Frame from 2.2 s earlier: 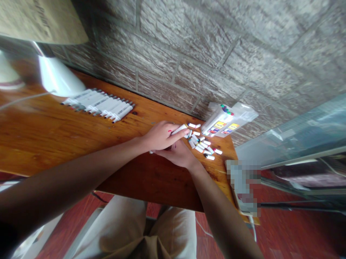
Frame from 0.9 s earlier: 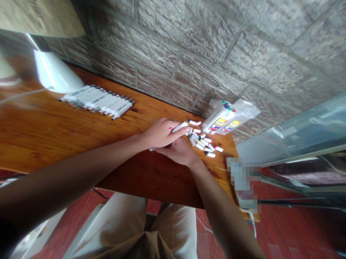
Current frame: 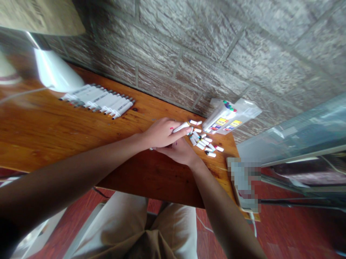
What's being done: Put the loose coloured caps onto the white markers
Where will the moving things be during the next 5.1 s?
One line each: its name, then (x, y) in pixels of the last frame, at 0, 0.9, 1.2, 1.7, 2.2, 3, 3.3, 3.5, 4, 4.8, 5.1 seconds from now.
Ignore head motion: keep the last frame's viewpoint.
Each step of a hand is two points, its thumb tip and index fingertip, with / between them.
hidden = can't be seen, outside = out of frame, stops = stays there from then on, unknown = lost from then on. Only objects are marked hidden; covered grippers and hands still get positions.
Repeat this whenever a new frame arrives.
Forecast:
white marker with yellow-brown end: (177, 129) (179, 133) (179, 132) (178, 131) (178, 131) (178, 132) (178, 132) (178, 133) (178, 135) (178, 132) (172, 124)
left hand: (191, 130)/(179, 137) (191, 135)/(180, 135) (191, 134)/(181, 135) (191, 134)/(178, 137) (191, 134)/(178, 136) (191, 135)/(181, 135) (191, 134)/(180, 134) (190, 135)/(181, 134) (190, 138)/(180, 138) (191, 133)/(181, 139) (187, 126)/(183, 133)
right hand: (154, 148)/(153, 137) (156, 147)/(154, 135) (156, 147)/(154, 136) (156, 146)/(154, 137) (156, 147)/(154, 135) (156, 146)/(154, 136) (156, 146)/(155, 134) (156, 147)/(154, 136) (156, 147)/(154, 137) (159, 142)/(157, 134) (157, 143)/(158, 146)

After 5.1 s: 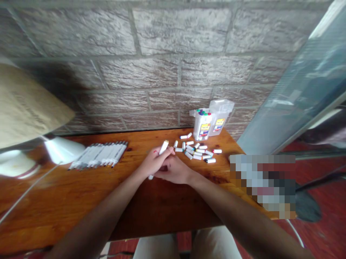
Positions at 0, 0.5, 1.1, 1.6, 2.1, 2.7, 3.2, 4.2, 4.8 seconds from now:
left hand: (174, 148)/(175, 154) (168, 141)/(173, 153) (171, 143)/(174, 155) (171, 144)/(173, 154) (172, 145)/(174, 154) (170, 149)/(174, 155) (170, 150)/(173, 156) (168, 146)/(172, 154) (170, 149)/(172, 155)

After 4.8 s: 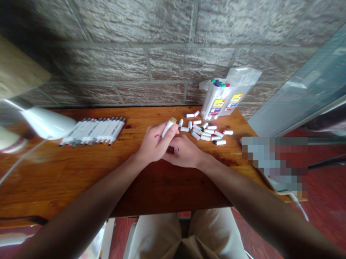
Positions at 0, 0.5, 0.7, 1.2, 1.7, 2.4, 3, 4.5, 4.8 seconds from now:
white marker with yellow-brown end: (165, 131) (167, 130) (170, 134) (171, 133) (172, 132) (173, 136) (169, 131) stops
left hand: (176, 126)/(178, 134) (178, 127)/(176, 136) (183, 131)/(178, 138) (184, 132)/(178, 139) (183, 130)/(177, 138) (185, 136)/(180, 140) (181, 128)/(177, 135) stops
right hand: (160, 152)/(163, 155) (161, 152)/(163, 155) (158, 155)/(156, 151) (158, 156)/(154, 152) (158, 156)/(155, 151) (158, 157)/(155, 151) (159, 153)/(159, 153) (159, 153)/(156, 150) (159, 153)/(157, 151)

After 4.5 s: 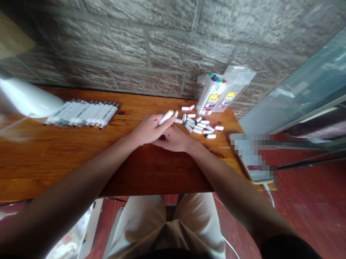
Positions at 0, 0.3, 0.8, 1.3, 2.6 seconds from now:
white marker with yellow-brown end: (163, 120) (163, 121) (165, 123) (163, 125) (159, 127)
left hand: (174, 119)/(171, 126) (175, 119)/(170, 127) (176, 121)/(171, 127) (174, 123)/(172, 126) (163, 106)/(168, 130)
right hand: (151, 141)/(149, 139) (151, 141)/(149, 139) (151, 141)/(148, 138) (169, 128)/(172, 134) (161, 114)/(167, 137)

